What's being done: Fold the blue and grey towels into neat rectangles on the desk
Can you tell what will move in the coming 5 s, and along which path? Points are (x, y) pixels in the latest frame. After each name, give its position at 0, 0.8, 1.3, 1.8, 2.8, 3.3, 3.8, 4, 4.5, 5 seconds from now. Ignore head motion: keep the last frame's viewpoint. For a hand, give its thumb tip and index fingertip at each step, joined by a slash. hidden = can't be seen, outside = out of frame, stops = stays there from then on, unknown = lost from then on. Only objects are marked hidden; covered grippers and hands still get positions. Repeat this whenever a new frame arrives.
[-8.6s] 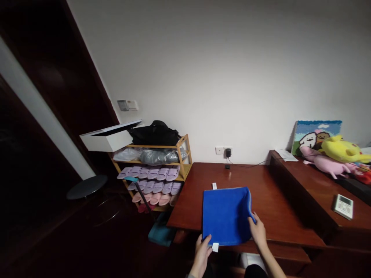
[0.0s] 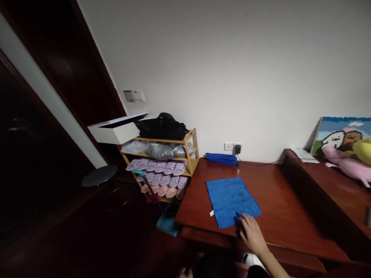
blue towel with dark stains: (232, 201) (233, 205) (235, 226) (236, 230) (240, 225) (239, 226) (264, 254) (259, 268) (258, 260) (245, 186)
left hand: (198, 261)/(195, 256) (220, 223)/(221, 222) (221, 236)/(220, 230) unknown
right hand: (242, 228)/(236, 217) (229, 226)/(228, 228) (225, 245)/(230, 252) (229, 246)/(228, 244) (240, 250)/(240, 240) (263, 244)/(258, 237) outside/(358, 237) outside/(369, 252) outside unknown

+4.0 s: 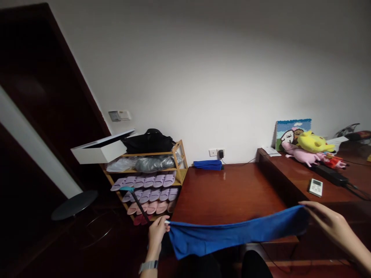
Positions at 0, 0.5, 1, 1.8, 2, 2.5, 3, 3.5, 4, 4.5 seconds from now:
blue towel with dark stains: (238, 235) (237, 230) (226, 181) (224, 198) (227, 201) (226, 204) stops
left hand: (167, 214)/(167, 215) (172, 218)/(171, 214) (177, 173)/(178, 176) unknown

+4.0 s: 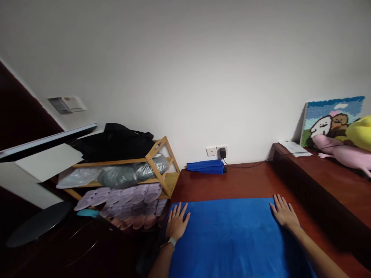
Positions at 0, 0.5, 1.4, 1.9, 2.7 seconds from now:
right hand: (272, 205)/(275, 196) (209, 215)/(212, 202) (280, 207)/(284, 198) (255, 212)/(256, 201) (208, 229)/(213, 214)

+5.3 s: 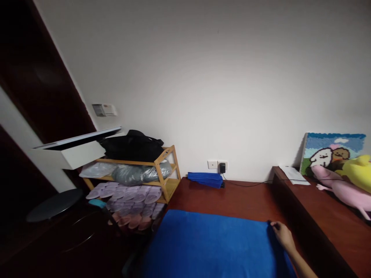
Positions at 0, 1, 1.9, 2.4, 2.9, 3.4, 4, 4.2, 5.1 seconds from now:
blue towel with dark stains: (217, 246) (181, 253) (173, 263) (196, 277) outside outside outside outside (221, 255)
right hand: (272, 226)/(270, 226) (168, 220)/(165, 220) (184, 218)/(186, 218) (238, 225)/(232, 216) (275, 270)/(262, 252) outside/(282, 268) outside outside (230, 251)/(232, 238)

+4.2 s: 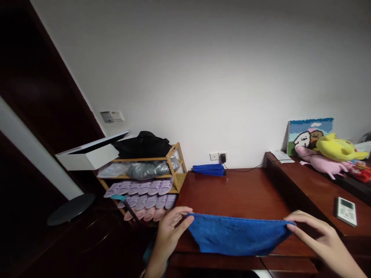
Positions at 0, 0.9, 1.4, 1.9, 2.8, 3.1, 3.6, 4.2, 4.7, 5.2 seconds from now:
blue towel with dark stains: (238, 235) (228, 222) (226, 222) (226, 222) (226, 224) (225, 221) stops
left hand: (191, 215)/(189, 211) (223, 215)/(225, 207) (227, 233)/(221, 222) (219, 219)/(217, 208) (223, 214)/(222, 204) (241, 206)/(242, 198) (211, 203)/(208, 195) (240, 208)/(239, 197) (211, 200)/(206, 193) (212, 200)/(207, 192)
right hand: (288, 227)/(286, 224) (235, 217)/(236, 209) (231, 212)/(227, 204) (241, 219)/(244, 209) (242, 205)/(244, 197) (243, 204)/(244, 197) (241, 203)/(243, 196) (241, 202)/(242, 195) unknown

